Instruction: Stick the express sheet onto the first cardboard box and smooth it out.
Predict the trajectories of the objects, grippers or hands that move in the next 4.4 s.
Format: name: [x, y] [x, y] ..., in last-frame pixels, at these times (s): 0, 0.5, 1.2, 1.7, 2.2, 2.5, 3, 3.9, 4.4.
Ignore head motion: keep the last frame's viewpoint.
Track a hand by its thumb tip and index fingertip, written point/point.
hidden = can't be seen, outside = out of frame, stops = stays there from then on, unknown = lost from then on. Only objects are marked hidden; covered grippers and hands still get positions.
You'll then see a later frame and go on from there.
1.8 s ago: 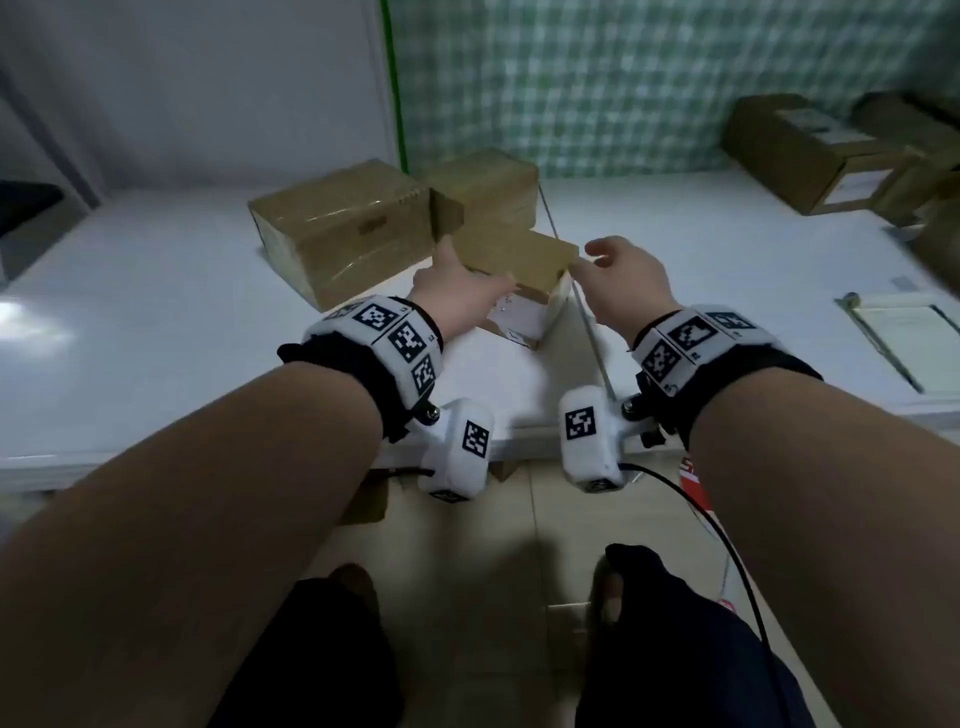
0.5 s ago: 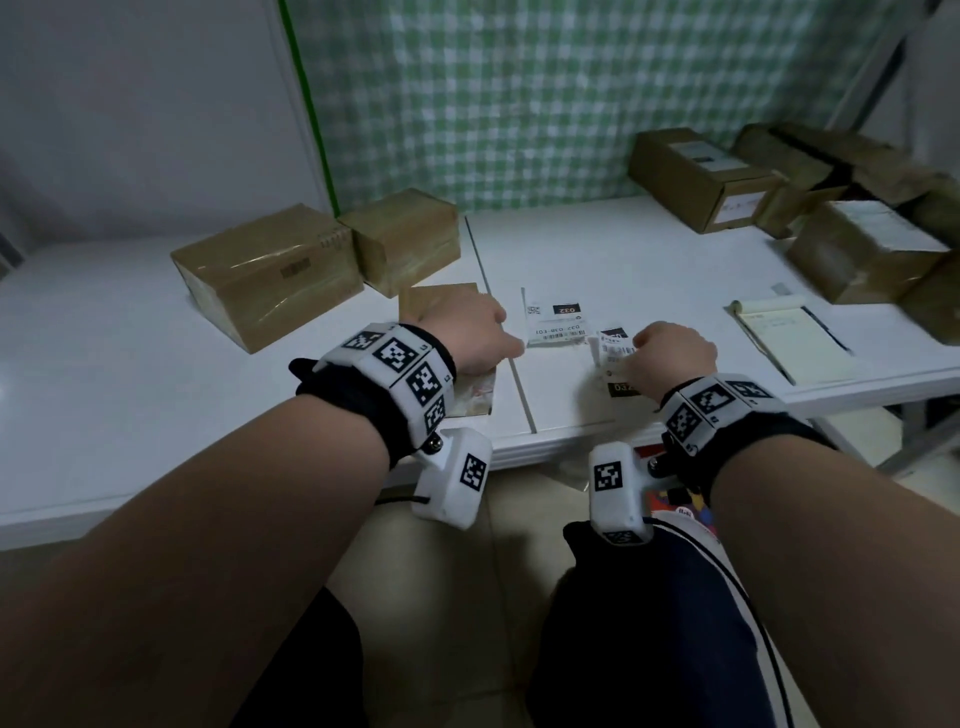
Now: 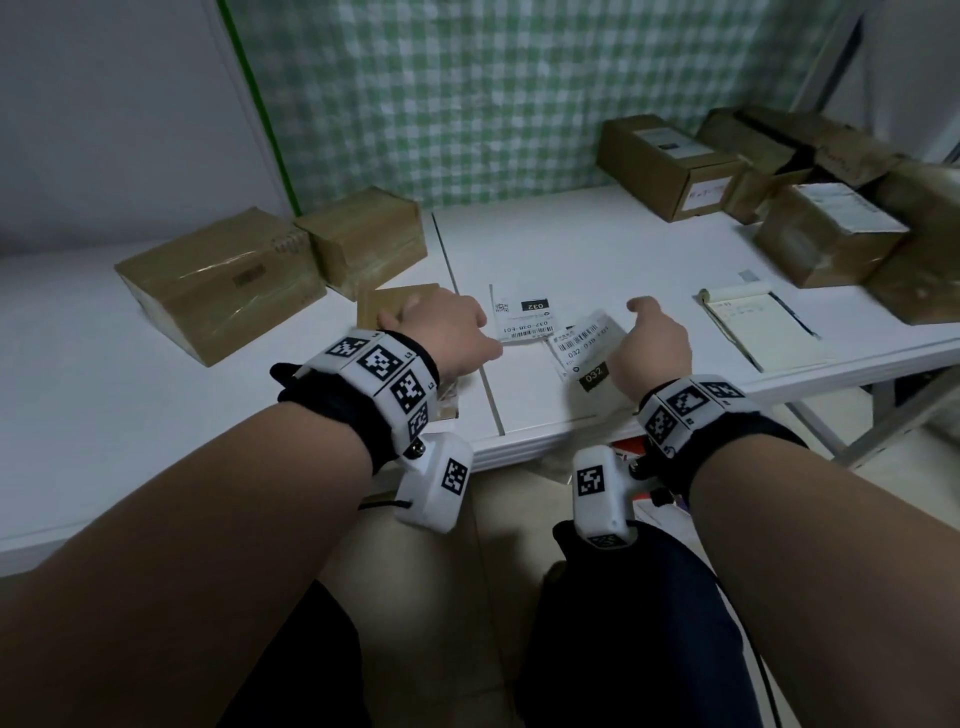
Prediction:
small cardboard box with patterned side: [405, 333] [344, 387] stops
white express label: [590, 354] [506, 272] [376, 270] [382, 278] [385, 281] [393, 304] [399, 297] [402, 289] [403, 284]
left hand: [496, 342]/[484, 320] [491, 312]/[496, 294] [361, 324]/[368, 273] [368, 330]/[371, 279] [368, 331]/[375, 281] [387, 327]/[388, 295] [415, 330]/[423, 324] [374, 278]/[388, 297] [406, 309]/[396, 322]
right hand: [638, 339]/[635, 302] [527, 285]/[540, 288] [426, 330]/[423, 332] [429, 335]/[422, 337] [426, 344]/[424, 341] [427, 340]/[425, 338] [418, 339]/[417, 341] [404, 312]/[409, 319] [407, 307]/[419, 311]

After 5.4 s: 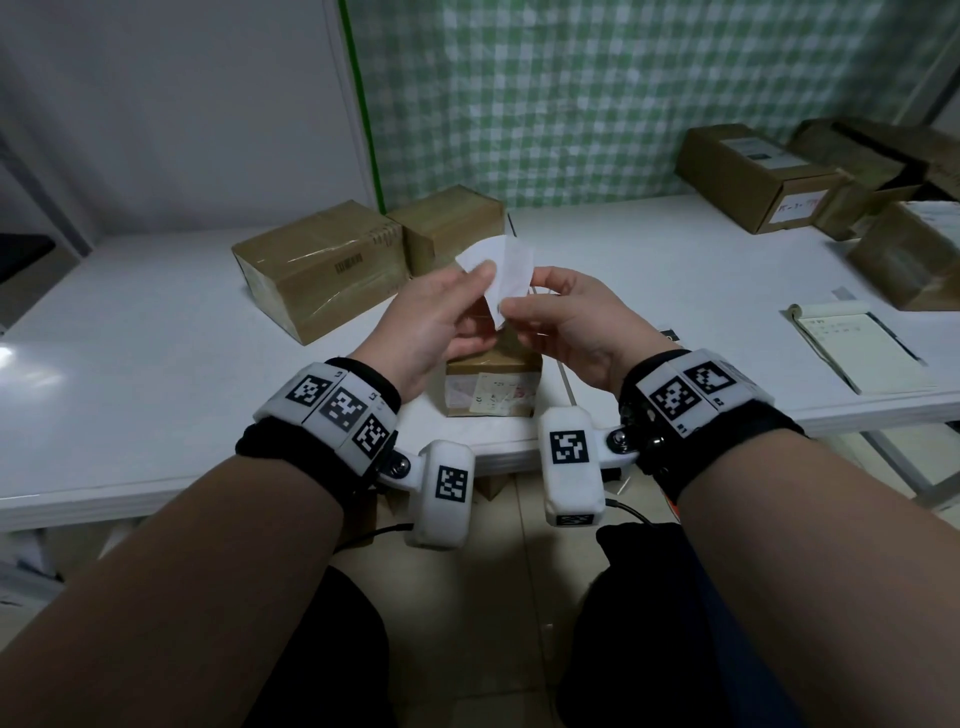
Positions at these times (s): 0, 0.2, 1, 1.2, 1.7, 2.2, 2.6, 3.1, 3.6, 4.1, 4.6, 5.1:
small cardboard box with patterned side: [494, 371] [494, 371] [494, 371] [494, 371] [494, 371] [494, 371] [494, 371] [494, 371] [494, 371] [494, 371] [459, 408] [451, 415]
white express label: [499, 272] [496, 268] [491, 228] [487, 240] [489, 268] [493, 293] [487, 304] [491, 303] [490, 302] [488, 306] [475, 314] [440, 329]
left hand: [492, 271]/[501, 289] [500, 306]/[485, 320] [480, 285]/[479, 274] [485, 296]/[500, 289] [464, 302]/[488, 294] [455, 337]/[474, 311] [446, 343]/[467, 318] [447, 342]/[468, 319] [445, 339]/[464, 316] [458, 343]/[451, 301] [488, 405]/[445, 344] [485, 416]/[460, 352]
right hand: [499, 307]/[501, 279] [504, 303]/[507, 275] [541, 221]/[529, 263] [524, 232]/[523, 263] [526, 318]/[541, 300] [525, 339]/[523, 318] [516, 343]/[517, 325] [518, 344]/[519, 328] [516, 347]/[517, 326] [512, 346]/[534, 309] [491, 332]/[495, 349] [458, 356]/[439, 323]

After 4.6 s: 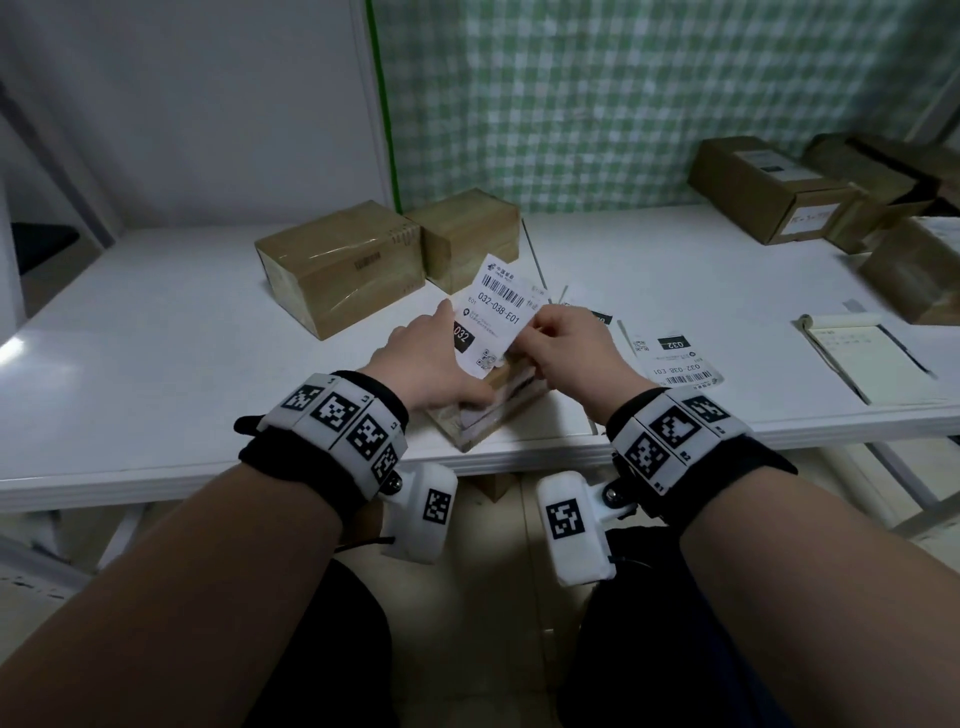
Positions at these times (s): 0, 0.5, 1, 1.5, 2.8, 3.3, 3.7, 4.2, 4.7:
small cardboard box with patterned side: [487, 398] [490, 404] [494, 404] [487, 392] [498, 395] [501, 393] [502, 385] [475, 383] [453, 395]
white express label: [494, 314] [459, 327] [465, 329] [491, 348] [514, 354] [517, 360] [513, 352] [474, 354] [441, 362]
translucent label backing paper: hidden hidden hidden hidden [553, 352] [576, 363] [615, 379] [614, 366] [613, 354]
left hand: [505, 402]/[463, 342] [502, 412]/[476, 351] [496, 413]/[462, 317] [461, 425]/[468, 333] [560, 419]/[521, 323] [558, 423]/[527, 331] [550, 409]/[513, 312] [450, 417]/[428, 318] [447, 419]/[424, 327]
right hand: [508, 331]/[512, 349] [476, 353]/[458, 321] [473, 335]/[475, 326] [529, 335]/[524, 324] [546, 356]/[564, 351] [620, 346]/[601, 338] [629, 340]/[606, 326] [529, 259]/[533, 249] [445, 310]/[452, 286]

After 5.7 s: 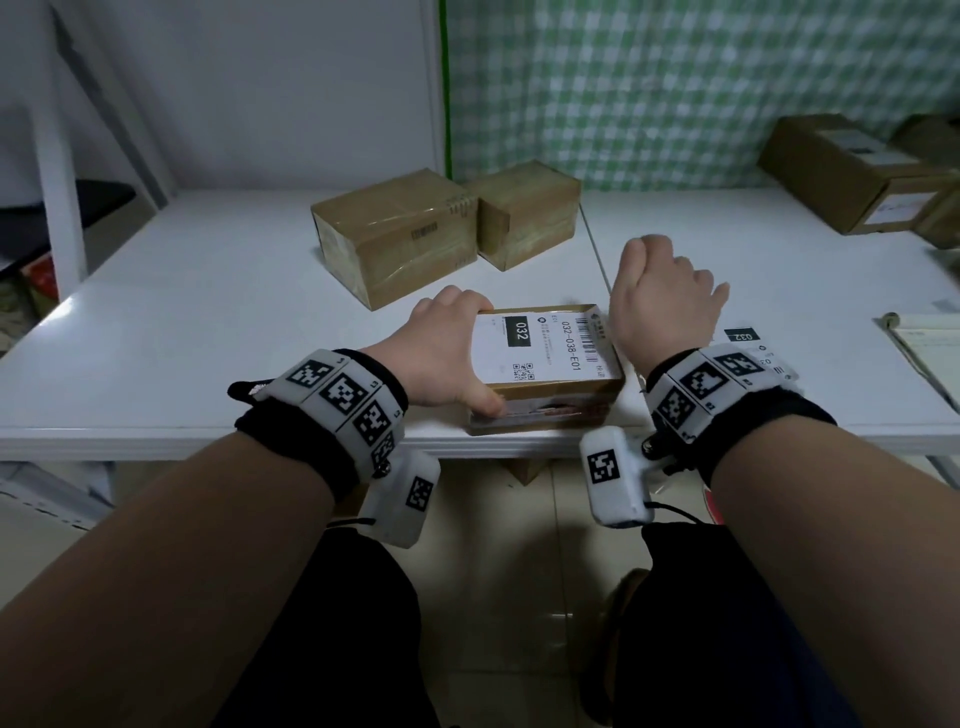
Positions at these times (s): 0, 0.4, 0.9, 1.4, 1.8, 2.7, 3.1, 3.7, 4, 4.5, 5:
small cardboard box with patterned side: [546, 369] [535, 383] [552, 380] [545, 378] [540, 379] [553, 383] [548, 377] [534, 365] [548, 370] [564, 378] [537, 364]
white express label: [542, 347] [514, 365] [544, 361] [534, 353] [524, 347] [582, 364] [575, 353] [545, 342] [568, 350] [578, 359] [546, 342]
left hand: [507, 412]/[491, 308] [512, 428]/[503, 312] [512, 425]/[505, 312] [515, 420]/[506, 310] [513, 411]/[505, 311] [633, 321]/[604, 254] [592, 311]/[572, 273] [514, 269]/[482, 256] [579, 280]/[547, 247] [626, 295]/[587, 259] [524, 232]/[522, 260]
right hand: [642, 251]/[639, 254] [516, 290]/[520, 269] [589, 271]/[589, 265] [555, 281]/[557, 274] [544, 283]/[558, 305] [548, 407]/[585, 312] [547, 406]/[582, 315] [549, 416]/[585, 311] stops

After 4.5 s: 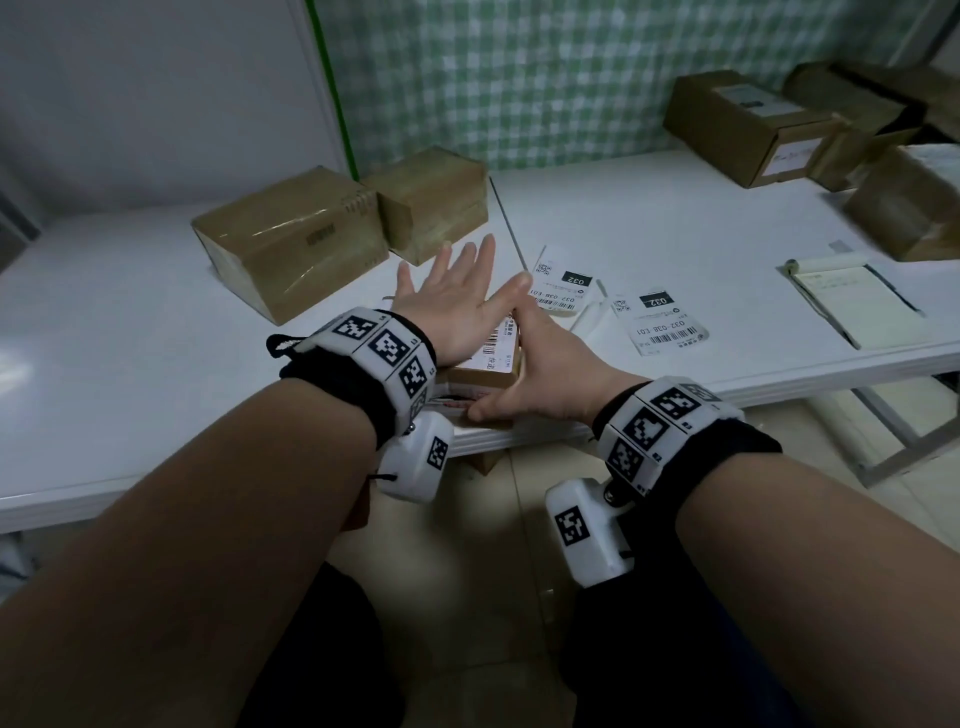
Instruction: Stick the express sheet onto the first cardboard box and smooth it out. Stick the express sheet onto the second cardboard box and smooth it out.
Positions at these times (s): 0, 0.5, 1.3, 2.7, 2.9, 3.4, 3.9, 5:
small cardboard box with patterned side: [477, 371] [448, 360] [441, 254] [540, 174] stops
taped brown cardboard box: [429, 201] [429, 201] [429, 201] [446, 188] [462, 191] [443, 286] [440, 309] [426, 334]
white express label: [489, 348] [452, 336] [433, 226] [540, 150] [548, 153] stops
white express label: [566, 285] [566, 285] [566, 285] [566, 285] [566, 285] [551, 252] [547, 241] [471, 127]
left hand: [523, 278]/[488, 244] [408, 224]/[423, 252] [389, 243]/[395, 256] [467, 187]/[421, 157] [481, 189]/[435, 153] [480, 273]/[426, 231] [482, 272]/[431, 255] [467, 215]/[455, 218]
right hand: [468, 410]/[496, 293] [468, 415]/[493, 298] [473, 270]/[527, 214] [568, 141]/[576, 180] [563, 190]/[569, 206] [563, 288]/[558, 299] [575, 301]/[562, 310] [522, 130]/[509, 133]

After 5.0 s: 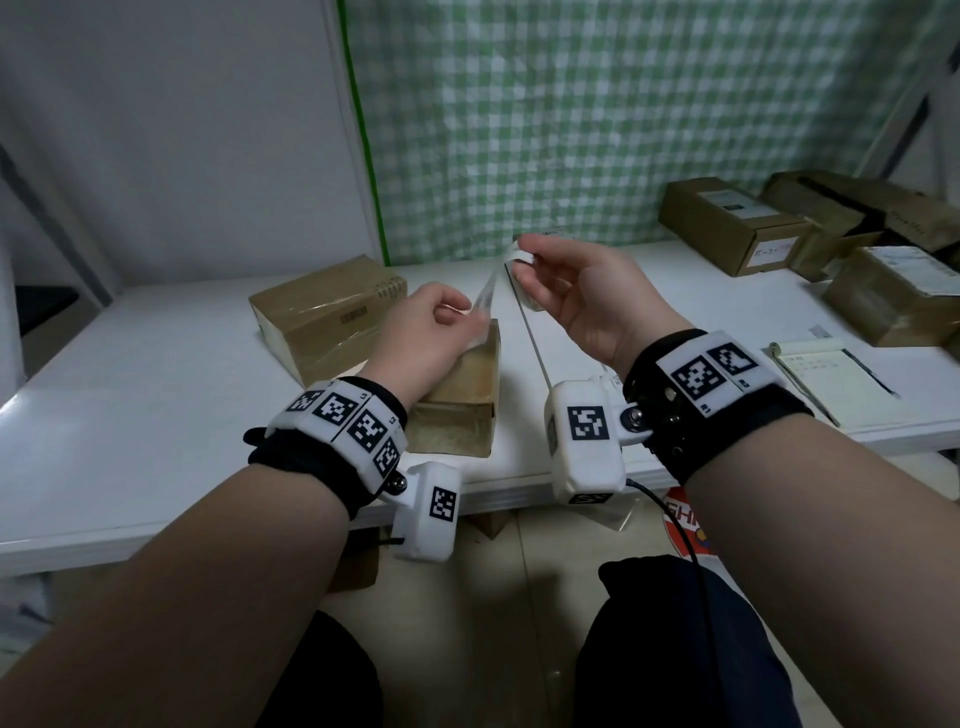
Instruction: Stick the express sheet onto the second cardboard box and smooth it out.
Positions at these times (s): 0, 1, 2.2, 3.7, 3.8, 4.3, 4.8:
white express label: [492, 285] [455, 291] [491, 336] [484, 327] [488, 329] [486, 328] [476, 320]
left hand: [484, 306]/[474, 308] [429, 329]/[434, 320] [476, 360]/[484, 355] [475, 331]/[472, 342] [480, 351]/[478, 347] [467, 347]/[471, 355] [455, 321]/[469, 344]
right hand: [530, 246]/[520, 247] [485, 365]/[489, 367] [478, 367]/[480, 371] [481, 350]/[485, 351] [478, 341]/[488, 346] [481, 350]/[496, 356] [472, 351]/[492, 363]

